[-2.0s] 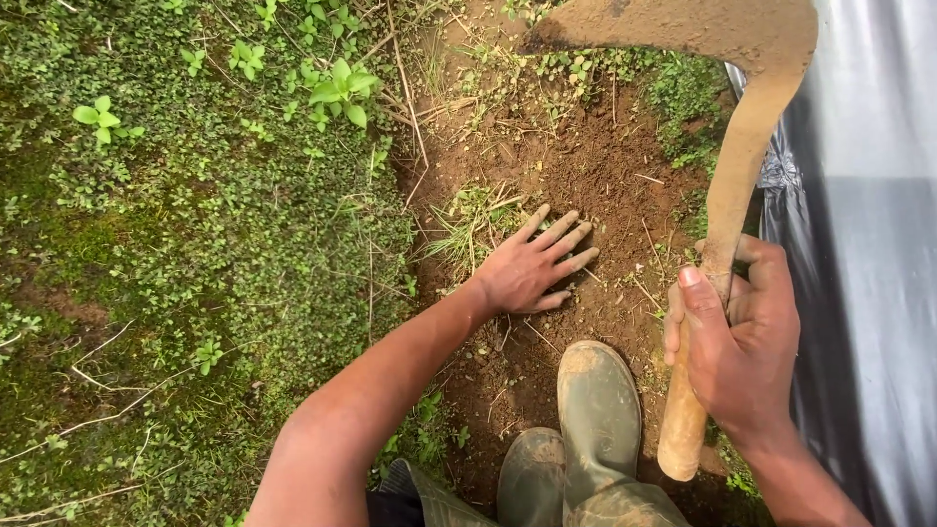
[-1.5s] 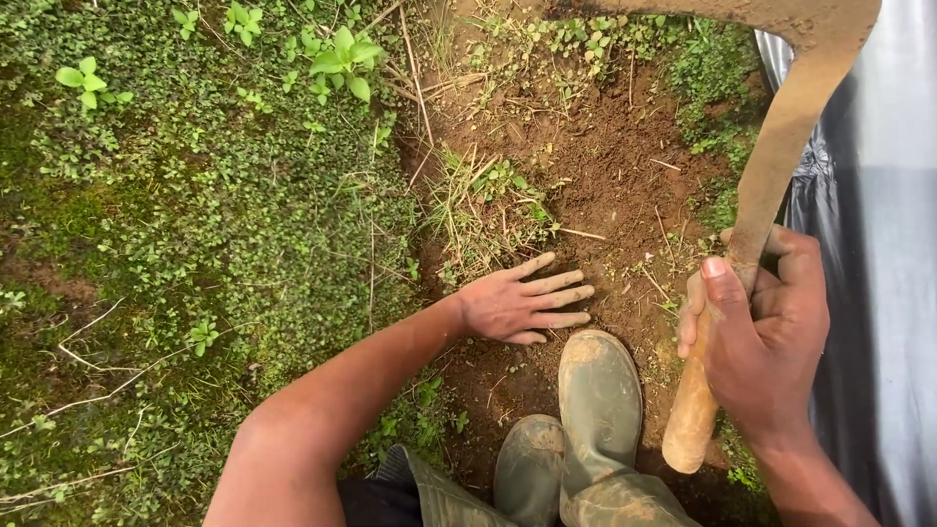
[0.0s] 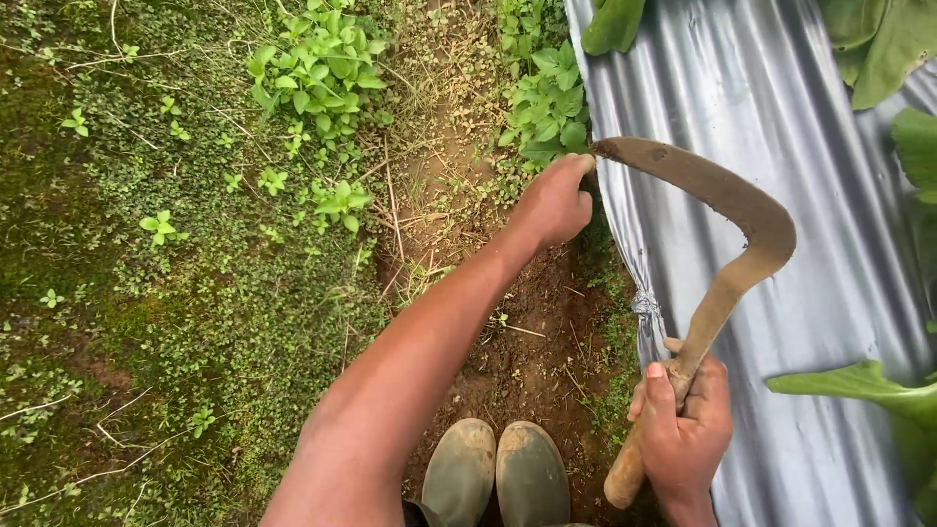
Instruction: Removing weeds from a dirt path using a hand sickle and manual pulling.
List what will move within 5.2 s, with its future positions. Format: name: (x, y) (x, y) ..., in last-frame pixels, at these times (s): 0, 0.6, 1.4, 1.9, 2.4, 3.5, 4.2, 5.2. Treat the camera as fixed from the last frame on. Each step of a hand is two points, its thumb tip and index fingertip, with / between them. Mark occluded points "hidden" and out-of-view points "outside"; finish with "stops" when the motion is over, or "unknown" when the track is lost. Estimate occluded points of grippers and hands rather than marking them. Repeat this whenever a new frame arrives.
hand sickle with wooden handle: (713, 310) (690, 241) (597, 210) (605, 212) (600, 222) (612, 241) (599, 264) (607, 257)
left hand: (578, 201)/(595, 164) (569, 147)/(549, 106) (534, 162)/(543, 161) (523, 156)/(537, 156) (541, 151)/(538, 189) (575, 187)/(559, 179) (531, 204)/(521, 211) (570, 221)/(557, 179)
right hand: (655, 369)/(664, 349) (639, 298)/(650, 279) (558, 255)/(573, 233) (561, 260)/(579, 238) (563, 268)/(580, 242) (570, 294)/(589, 266) (565, 309)/(578, 284) (574, 302)/(589, 275)

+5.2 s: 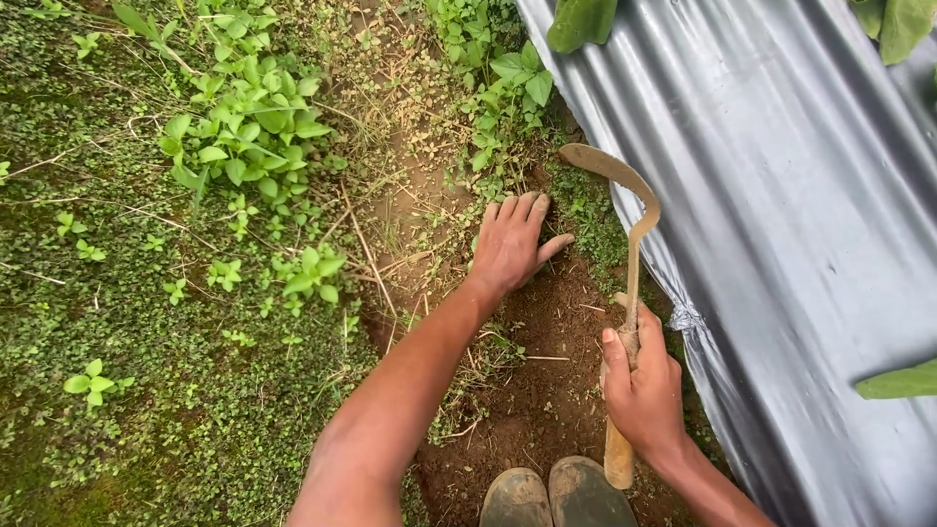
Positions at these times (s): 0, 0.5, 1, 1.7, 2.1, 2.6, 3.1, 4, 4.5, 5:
hand sickle with wooden handle: (632, 278) (702, 284) (640, 234) (587, 275) (581, 280) (578, 289) (569, 333) (608, 324) (559, 333) (545, 334)
left hand: (573, 239)/(546, 194) (525, 236)/(537, 218) (539, 221)/(515, 192) (510, 225)/(515, 237) (509, 227)/(510, 234) (511, 244)/(513, 248) (515, 259)/(497, 247) (522, 267)/(498, 234) (500, 251)/(498, 243) (490, 277)/(485, 273)
right hand: (608, 337)/(616, 300) (684, 357)/(674, 317) (631, 289)/(630, 245) (566, 321)/(570, 298) (555, 329)/(564, 306) (551, 334)/(557, 316) (534, 378)/(539, 363) (570, 364)/(577, 345) (530, 373)/(535, 357) (519, 369)/(517, 360)

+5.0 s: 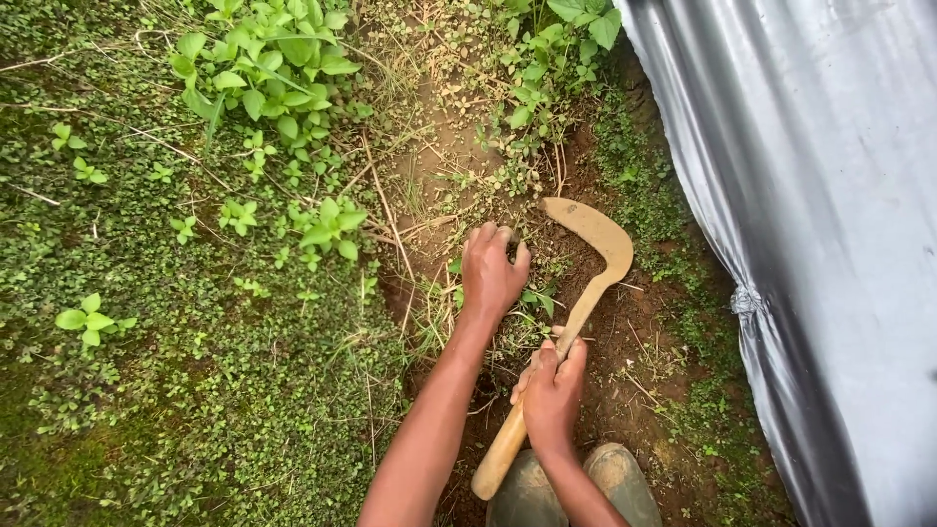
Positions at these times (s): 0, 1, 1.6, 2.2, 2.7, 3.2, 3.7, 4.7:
hand sickle with wooden handle: (581, 309) (566, 322) (570, 331) (567, 320) (555, 334) (562, 289) (553, 277) (560, 278)
left hand: (521, 246)/(515, 242) (513, 234)/(502, 222) (512, 241)/(500, 229) (512, 244)/(496, 224) (501, 241)/(495, 225) (452, 223)/(439, 212) (455, 234)/(456, 234) (450, 258)/(446, 251)
right hand: (551, 344)/(548, 335) (538, 360)/(530, 357) (540, 369)/(538, 360) (535, 351)/(535, 347) (528, 376)/(526, 362) (545, 332)/(544, 321) (542, 316)/(540, 305) (566, 312)/(566, 302)

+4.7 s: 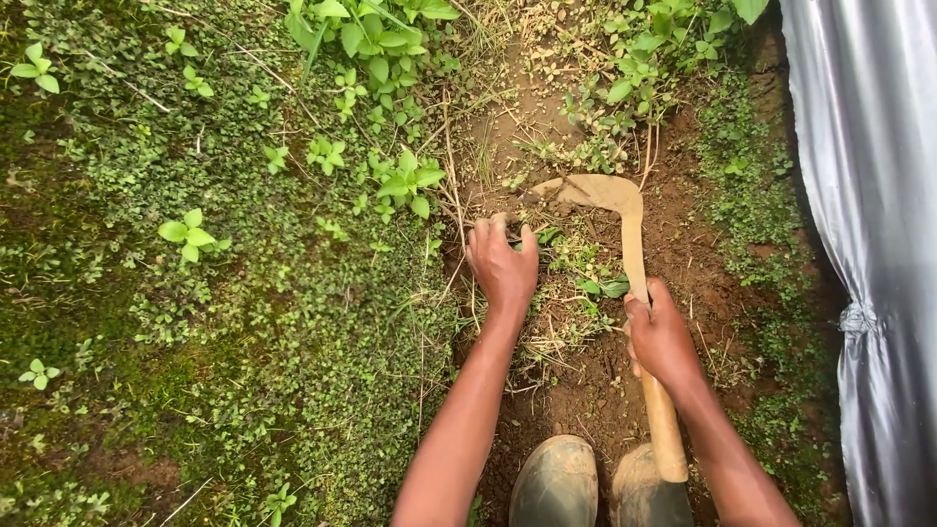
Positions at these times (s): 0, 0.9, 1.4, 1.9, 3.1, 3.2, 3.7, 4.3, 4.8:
hand sickle with wooden handle: (634, 268) (645, 268) (652, 289) (696, 257) (687, 300) (709, 284) (742, 262) stops
left hand: (518, 231)/(516, 222) (528, 231)/(526, 220) (536, 249)/(540, 249) (542, 256)/(541, 255) (578, 261)/(573, 250) (581, 248)/(566, 240) (571, 206)/(565, 194) (606, 251)/(623, 226) (595, 229)/(598, 201)
right hand: (637, 303)/(634, 293) (641, 304)/(638, 294) (659, 336)/(654, 327) (685, 293)/(684, 283) (685, 351)/(684, 330) (703, 338)/(704, 329) (727, 309)/(731, 302) (738, 305)/(743, 282) (730, 313)/(732, 293)

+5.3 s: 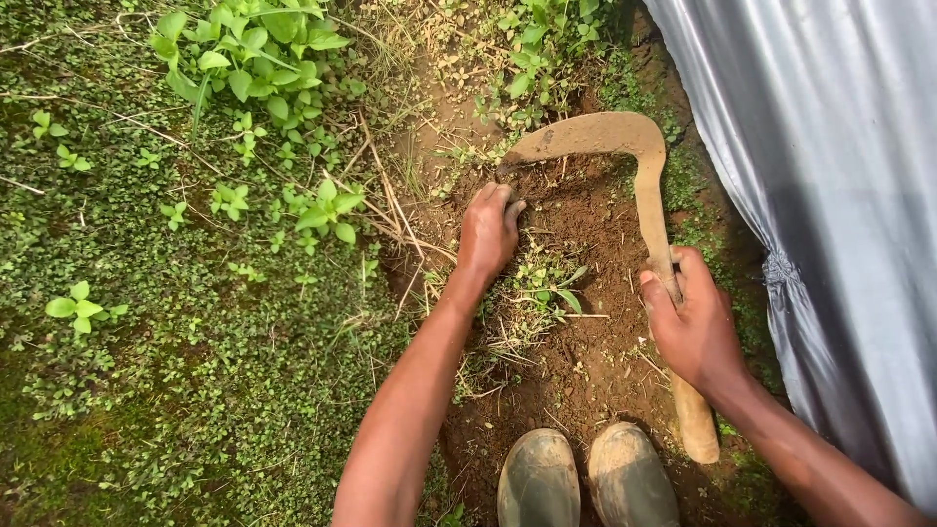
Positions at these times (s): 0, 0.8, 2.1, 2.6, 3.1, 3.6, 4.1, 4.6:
hand sickle with wooden handle: (653, 230) (651, 233) outside (758, 80) (670, 106) (648, 137) (645, 135) (649, 128)
small bunch of leafy green weeds: hidden hidden outside outside (553, 21) (550, 53) (544, 65) (544, 84)
left hand: (518, 204)/(518, 209) (510, 224)/(512, 219) (598, 125)/(628, 24) (580, 35)/(555, 23) (560, 56)/(552, 76) (551, 74)/(544, 97) (552, 86)/(544, 100) (549, 101)/(544, 126)
right hand: (648, 290)/(649, 271) (651, 288)/(648, 271) (811, 119)/(812, 71) (707, 178)/(727, 142) (634, 176)/(662, 144) (630, 194)/(636, 170) (626, 187)/(642, 155) (624, 201)/(649, 153)

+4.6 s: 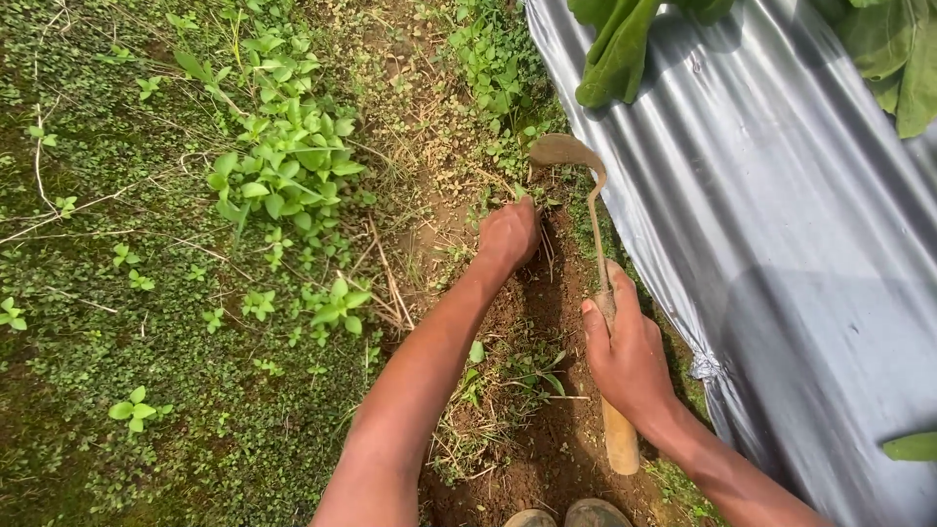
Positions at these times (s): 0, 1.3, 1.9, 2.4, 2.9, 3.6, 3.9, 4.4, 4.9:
hand sickle with wooden handle: (600, 256) (597, 303) (627, 262) (587, 235) (565, 241) (605, 299) (618, 285) (594, 272) (603, 267)
small bunch of leafy green weeds: (523, 198) (514, 231) (527, 219) (512, 221) (513, 220) (525, 251) (518, 258) (511, 243) (515, 243)
left hand: (528, 209)/(525, 226) (515, 256)/(507, 250) (549, 225)/(500, 190) (516, 227)/(502, 230) (520, 232)/(505, 222) (530, 263)/(518, 245) (528, 269)/(518, 247) (518, 240)/(485, 239) (493, 248)/(493, 263)
right hand: (584, 313)/(603, 272) (588, 346)/(599, 305) (611, 309)/(628, 271) (576, 283)/(588, 240) (576, 299)/(585, 259) (602, 353)/(611, 313) (617, 346)/(624, 308) (597, 310)/(607, 272) (603, 322)/(610, 282)

